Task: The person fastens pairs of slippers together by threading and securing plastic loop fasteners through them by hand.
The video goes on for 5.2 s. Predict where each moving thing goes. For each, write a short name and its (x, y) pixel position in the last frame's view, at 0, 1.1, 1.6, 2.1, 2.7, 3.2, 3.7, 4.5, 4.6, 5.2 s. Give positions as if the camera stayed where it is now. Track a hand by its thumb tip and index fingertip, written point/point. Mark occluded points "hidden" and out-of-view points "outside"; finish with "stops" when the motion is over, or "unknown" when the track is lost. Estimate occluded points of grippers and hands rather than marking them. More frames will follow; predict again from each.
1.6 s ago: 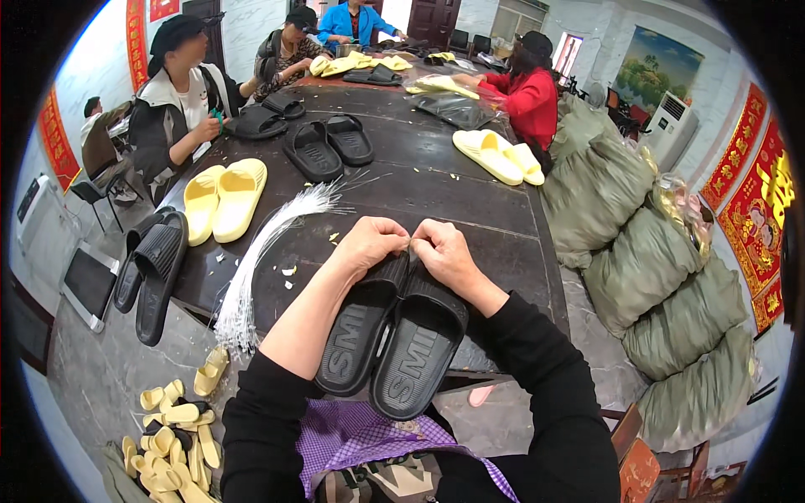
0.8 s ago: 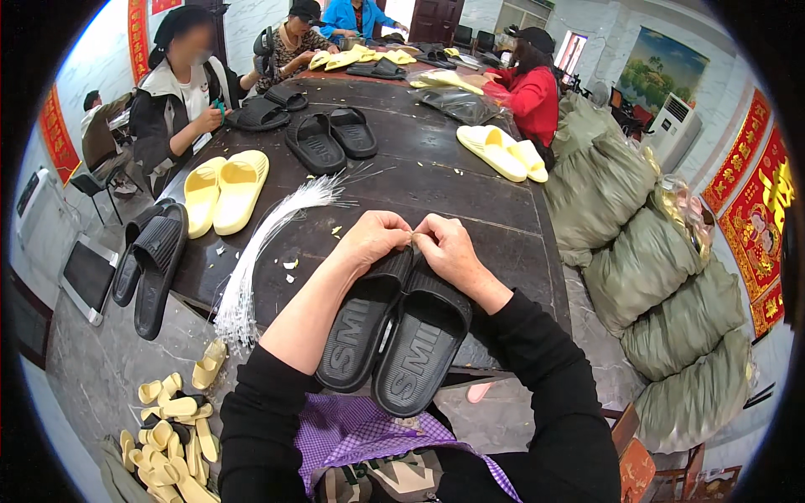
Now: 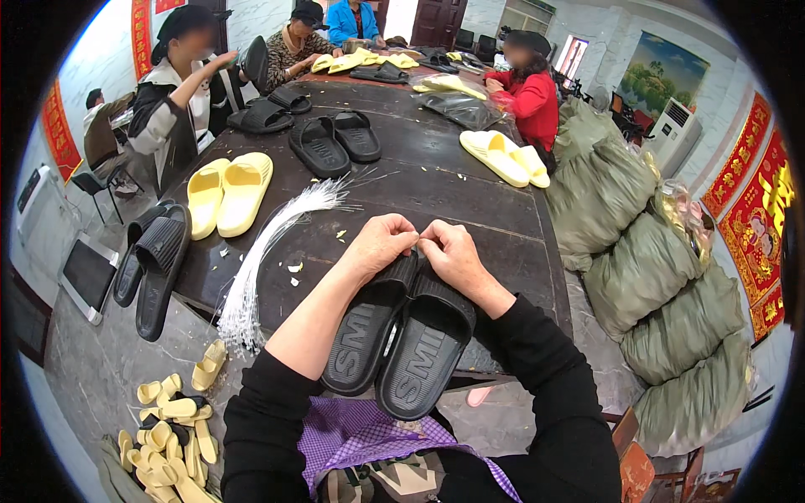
black slide slipper (left foot): (369, 326) (368, 326) (367, 326) (369, 325) (367, 315) (367, 315) (373, 315) (384, 310) (383, 308) (373, 302)
black slide slipper (right foot): (428, 342) (427, 342) (427, 343) (427, 342) (431, 333) (433, 334) (438, 334) (451, 319) (451, 318) (442, 303)
right hand: (422, 240)/(427, 241) (423, 241)/(428, 242) (422, 241)/(425, 242) (422, 239)/(425, 240) (445, 228)/(445, 227) (478, 333)/(485, 302) (469, 332)/(485, 290) (487, 303)/(493, 267) (487, 301)/(491, 265) (470, 279)/(475, 249)

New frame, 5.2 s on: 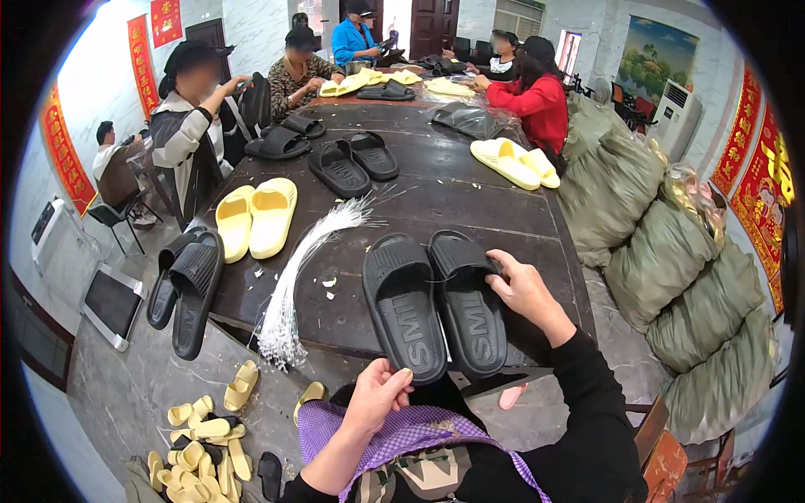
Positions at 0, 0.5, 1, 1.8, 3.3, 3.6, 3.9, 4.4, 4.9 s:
black slide slipper (left foot): (404, 308) (404, 307) (404, 308) (403, 308) (345, 155) stops
black slide slipper (right foot): (468, 303) (466, 304) (466, 305) (466, 304) (393, 168) stops
left hand: (407, 372)/(404, 374) (408, 369)/(406, 372) (408, 371)/(406, 374) (408, 370)/(407, 374) (386, 209)/(385, 183) (447, 119)/(449, 53) (432, 72)/(429, 16) (378, 43)/outside (381, 134)/(379, 82)
right hand: (491, 280)/(493, 252) (488, 289)/(494, 257) (488, 286)/(495, 256) (489, 284)/(495, 254) (445, 269)/(439, 251) (441, 283)/(436, 271) (446, 287)/(441, 280) (449, 291)/(443, 280) (443, 287)/(438, 276)

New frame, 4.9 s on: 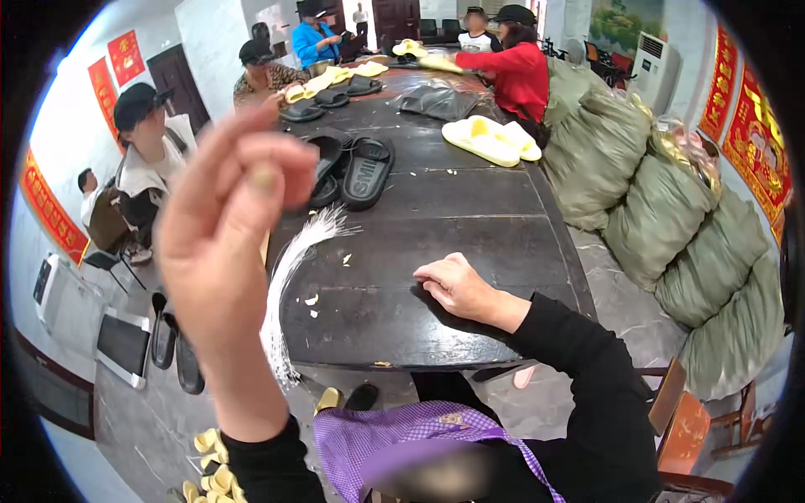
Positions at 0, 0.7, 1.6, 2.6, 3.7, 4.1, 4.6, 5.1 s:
left hand: (277, 177)/(275, 113) (383, 306)/(388, 299) (385, 322)/(386, 311) (367, 445)/(367, 444) (316, 440)/(320, 439) (318, 443)/(323, 440) (317, 445)/(321, 442) (318, 435)/(321, 433)
right hand: (429, 286)/(422, 276) (429, 284)/(421, 275) (437, 274)/(428, 269) (360, 414)/(355, 414) (329, 434)/(327, 431) (345, 433)/(342, 431) (342, 437)/(338, 435) (349, 436)/(346, 434)

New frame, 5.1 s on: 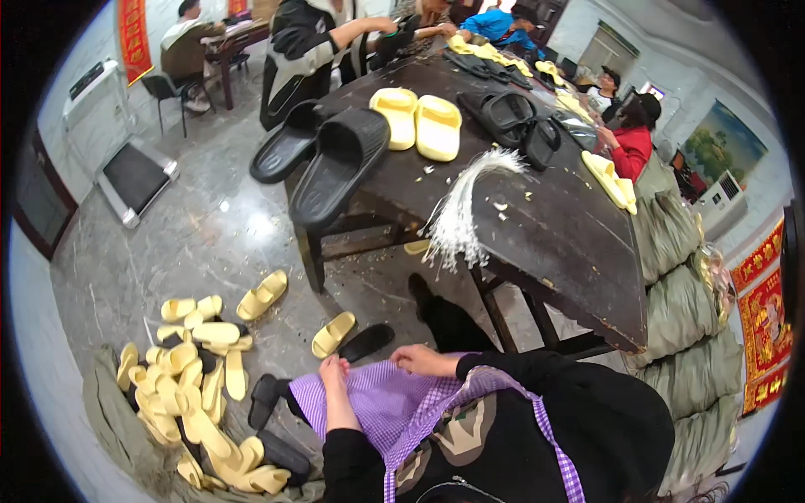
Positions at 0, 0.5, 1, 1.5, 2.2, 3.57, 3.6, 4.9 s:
yellow slide slipper: (216, 333) (216, 333) (216, 333) (216, 333) (216, 333) (216, 333) (216, 333) (260, 343)
left hand: (335, 355)/(338, 354) (334, 359)/(337, 361) (340, 363)/(344, 364) (341, 365)/(345, 366) (352, 360)/(359, 370) (264, 323)/(264, 320) (260, 323)/(260, 319) (252, 341)/(248, 341)
right hand: (399, 362)/(394, 359) (423, 360)/(419, 356) (430, 362)/(427, 361) (431, 360)/(426, 359) (436, 359)/(433, 361) (279, 343)/(284, 343) (269, 337)/(275, 338) (264, 329)/(268, 337)

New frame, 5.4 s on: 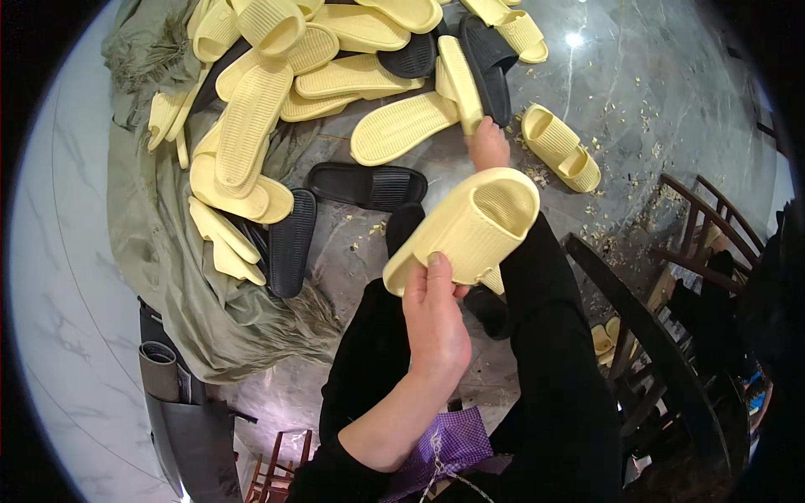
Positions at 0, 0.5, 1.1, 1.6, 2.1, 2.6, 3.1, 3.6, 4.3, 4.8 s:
yellow slide slipper: (463, 231) (463, 211) (435, 209) (509, 232) (494, 383) (470, 483) outside outside outside outside
yellow slide slipper: (459, 82) (461, 86) (501, 144) (595, 346) outside outside outside outside outside outside
left hand: (436, 253)/(456, 247) (417, 254)/(441, 240) (403, 251)/(425, 237) (479, 245)/(498, 237) (486, 423)/(520, 396) outside outside outside outside outside
right hand: (466, 138)/(485, 126) (470, 140)/(488, 122) (508, 190)/(503, 177) (546, 355)/(548, 326) outside/(548, 481) outside outside outside outside outside

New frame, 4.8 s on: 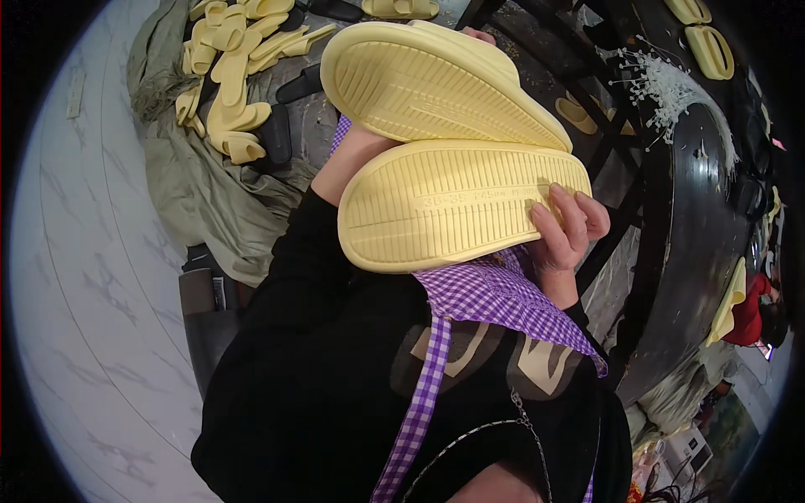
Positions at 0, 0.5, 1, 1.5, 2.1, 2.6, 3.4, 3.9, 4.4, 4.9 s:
yellow slide slipper: (440, 91) (445, 89) (445, 90) (448, 90) (460, 83) (469, 94) (718, 331) (722, 304) (722, 304) hidden
yellow slide slipper: (460, 205) (466, 208) (464, 208) (466, 205) (506, 210) (705, 256) (705, 247) (705, 247) (705, 247) hidden
left hand: (410, 45)/(465, 42) (412, 38)/(481, 37) (422, 42)/(469, 40) (416, 63)/(443, 59) (436, 64)/(454, 52) (455, 69)/(485, 76) (696, 307)/(687, 322) (602, 182)/(607, 192) (453, 92)/(458, 97) (431, 50)/(427, 53)
right hand: (527, 213)/(537, 209) (533, 210)/(546, 206) (532, 209)/(545, 202) (531, 206)/(547, 197) (568, 216)/(584, 196) (696, 297)/(697, 270) (724, 350)/(723, 345) (699, 300)/(718, 265) (487, 113)/(483, 110) (448, 117)/(449, 120)

